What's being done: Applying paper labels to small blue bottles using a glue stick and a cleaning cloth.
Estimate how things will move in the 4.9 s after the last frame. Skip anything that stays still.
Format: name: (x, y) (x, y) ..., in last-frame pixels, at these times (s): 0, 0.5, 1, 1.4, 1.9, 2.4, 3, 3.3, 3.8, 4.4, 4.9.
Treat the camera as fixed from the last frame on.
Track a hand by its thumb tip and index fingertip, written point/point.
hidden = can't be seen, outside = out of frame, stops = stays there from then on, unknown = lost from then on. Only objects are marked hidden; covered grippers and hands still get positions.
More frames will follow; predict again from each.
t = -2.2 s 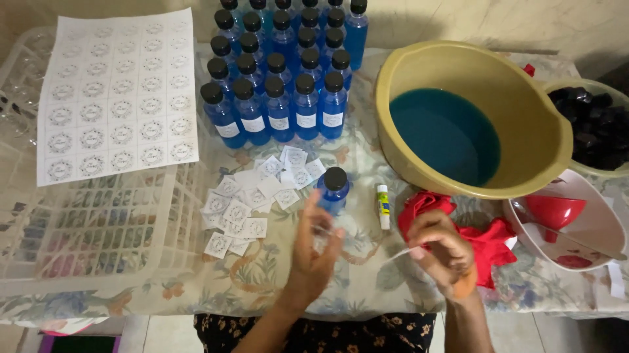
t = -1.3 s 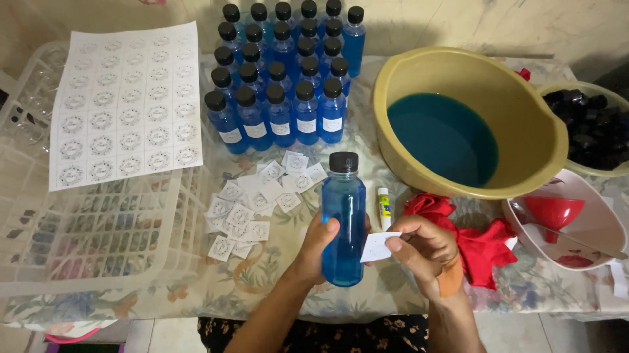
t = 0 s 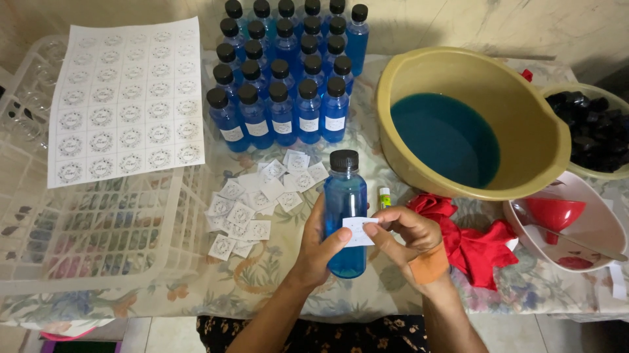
blue bottle with black cap: (345, 216) (346, 216) (346, 221) (349, 224) (350, 223) (345, 216) (349, 217) (356, 221) (357, 225) (350, 220) (346, 217)
left hand: (347, 228)/(350, 189) (350, 225)/(351, 187) (345, 230)/(352, 196) (352, 232)/(354, 194) (353, 231)/(355, 196) (351, 225)/(348, 189) (350, 228)/(349, 192) (351, 224)/(351, 193) (347, 222)/(355, 192) (340, 218)/(351, 191) (338, 217)/(341, 189)
right hand: (368, 230)/(373, 224) (366, 229)/(374, 222) (362, 231)/(376, 206) (369, 234)/(370, 204) (376, 230)/(368, 205) (357, 242)/(361, 196) (358, 241)/(362, 195) (365, 228)/(362, 202) (381, 218)/(362, 201) (374, 230)/(364, 201) (351, 242)/(356, 195)

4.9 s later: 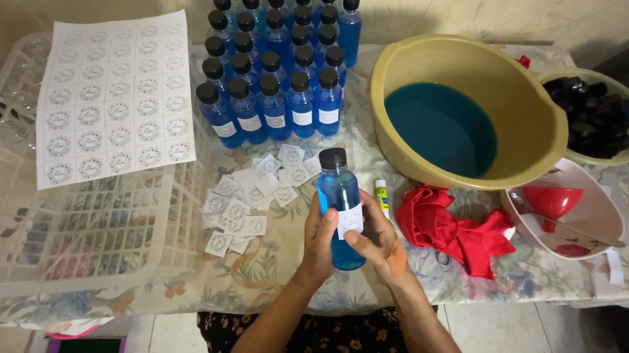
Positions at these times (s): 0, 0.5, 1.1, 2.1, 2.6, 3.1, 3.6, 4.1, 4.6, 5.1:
blue bottle with black cap: (340, 211) (345, 218) (338, 175) (274, 17) (279, 51) (277, 49) stops
small white paper label: (349, 222) (351, 234) (342, 195) (274, 37) hidden hidden hidden hidden hidden hidden
left hand: (332, 211)/(335, 183) (341, 221)/(343, 190) (288, 181)/(307, 144) (308, 174)/(337, 162) (310, 173)/(338, 162) (312, 173)/(341, 164) (313, 174)/(341, 164) stops
right hand: (346, 236)/(350, 188) (376, 208)/(371, 166) (349, 162)/(349, 130) outside (270, 45)/(277, 28) (253, 49)/(237, 31) (251, 53)/(251, 41) (269, 65)/(269, 50) (268, 72)/(268, 54) (265, 45)/(235, 29)

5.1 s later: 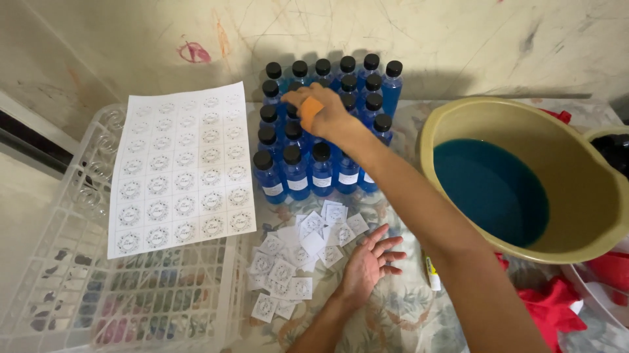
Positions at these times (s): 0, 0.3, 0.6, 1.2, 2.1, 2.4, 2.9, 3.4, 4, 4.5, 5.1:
blue bottle with black cap: (294, 116) (294, 115) (294, 115) (302, 75) (384, 274) (367, 254) (365, 247) (361, 227) (355, 220) (362, 247) (359, 238)
red cleaning cloth: (541, 304) (541, 304) (541, 304) (541, 304) (541, 304) (521, 298) (545, 305) (371, 269) (367, 267) (375, 246) (373, 259)
left hand: (367, 240)/(389, 225) (367, 238)/(388, 225) (366, 239)/(388, 225) (369, 242)/(390, 227) (356, 261)/(390, 258) (345, 247)/(380, 239) (344, 241)/(377, 232) (346, 235)/(381, 242) (349, 234)/(376, 236) (351, 245)/(370, 231) (350, 245)/(377, 233)
right hand: (311, 110)/(284, 96) (310, 118)/(287, 102) (306, 115)/(289, 104) (311, 64)/(305, 32) (403, 266)/(398, 227) (466, 303)/(467, 268) (555, 298)/(557, 269) (369, 276)/(371, 248) (370, 269)/(383, 250) (384, 242)/(386, 229) (384, 247)/(392, 222)

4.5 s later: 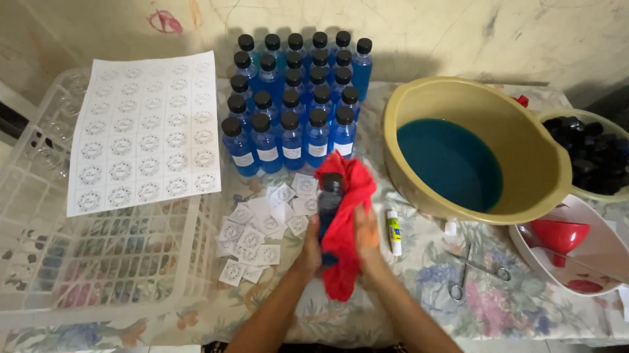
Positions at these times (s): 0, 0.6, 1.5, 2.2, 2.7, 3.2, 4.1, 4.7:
blue bottle with black cap: (329, 216) (325, 205) (332, 219) (329, 216) (314, 225) (330, 220) (342, 230) (342, 230)
red cleaning cloth: (346, 222) (340, 224) (339, 219) (340, 218) (354, 269) (469, 270) (455, 287) (455, 287)
left hand: (318, 214)/(338, 202) (316, 212)/(343, 201) (318, 201)/(341, 200) (318, 198)/(336, 195) (298, 231)/(303, 202) (328, 223)/(317, 194) (304, 208)/(306, 180) (280, 211)/(277, 206)
right hand: (355, 219)/(358, 207) (349, 216)/(359, 193) (347, 206)/(356, 183) (350, 203)/(356, 185) (357, 249)/(350, 256) (460, 256)/(452, 245) (457, 260)/(464, 234) (454, 262)/(460, 240)

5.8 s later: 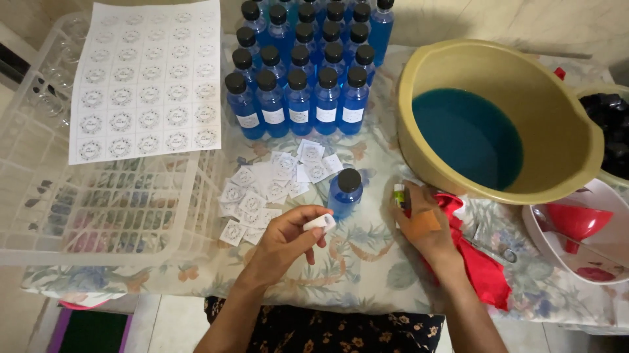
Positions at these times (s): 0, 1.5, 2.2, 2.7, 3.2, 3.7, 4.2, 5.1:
small white paper label: (319, 224) (361, 255) (363, 239) (364, 234) (365, 227) (370, 222) (365, 222) (358, 221)
white and yellow glue stick: (400, 203) (393, 265) (389, 254) (413, 253) (407, 250) (393, 244) (395, 241) (394, 239)
left hand: (321, 231)/(330, 212) (372, 268)/(379, 269) (357, 252)/(355, 246) (359, 242)/(359, 239) (364, 241)/(373, 218) (359, 236)/(368, 212) (359, 237)/(368, 213) (353, 227)/(362, 209)
right hand: (394, 208)/(403, 184) (405, 263)/(384, 235) (394, 263)/(398, 233) (406, 262)/(425, 247) (397, 256)/(412, 242) (387, 252)/(400, 239) (388, 248)/(402, 236) (389, 246)/(400, 231)

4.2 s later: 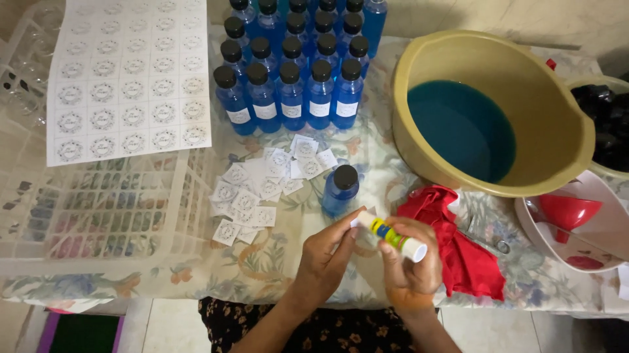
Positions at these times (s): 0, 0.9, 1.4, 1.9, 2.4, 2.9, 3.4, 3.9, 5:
small white paper label: (362, 218) (354, 216) (349, 211) (352, 209) (356, 209) (357, 217) (355, 209) (339, 213) (380, 217)
white and yellow glue stick: (392, 236) (392, 234) (386, 235) (373, 241) (371, 240) (387, 228) (377, 236) (392, 195) (392, 187)
left hand: (355, 233)/(364, 208) (349, 223)/(358, 204) (344, 220)/(350, 200) (329, 216)/(349, 198) (330, 220)/(356, 205) (348, 224)/(358, 208) (344, 221)/(355, 208) (323, 218)/(332, 207) (333, 210)/(322, 191)
right hand: (385, 243)/(399, 231) (386, 241)/(398, 226) (381, 243)/(391, 230) (369, 247)/(377, 235) (366, 246)/(375, 234) (379, 236)/(388, 224) (376, 242)/(381, 228) (386, 194)/(399, 184) (393, 225)/(392, 224)

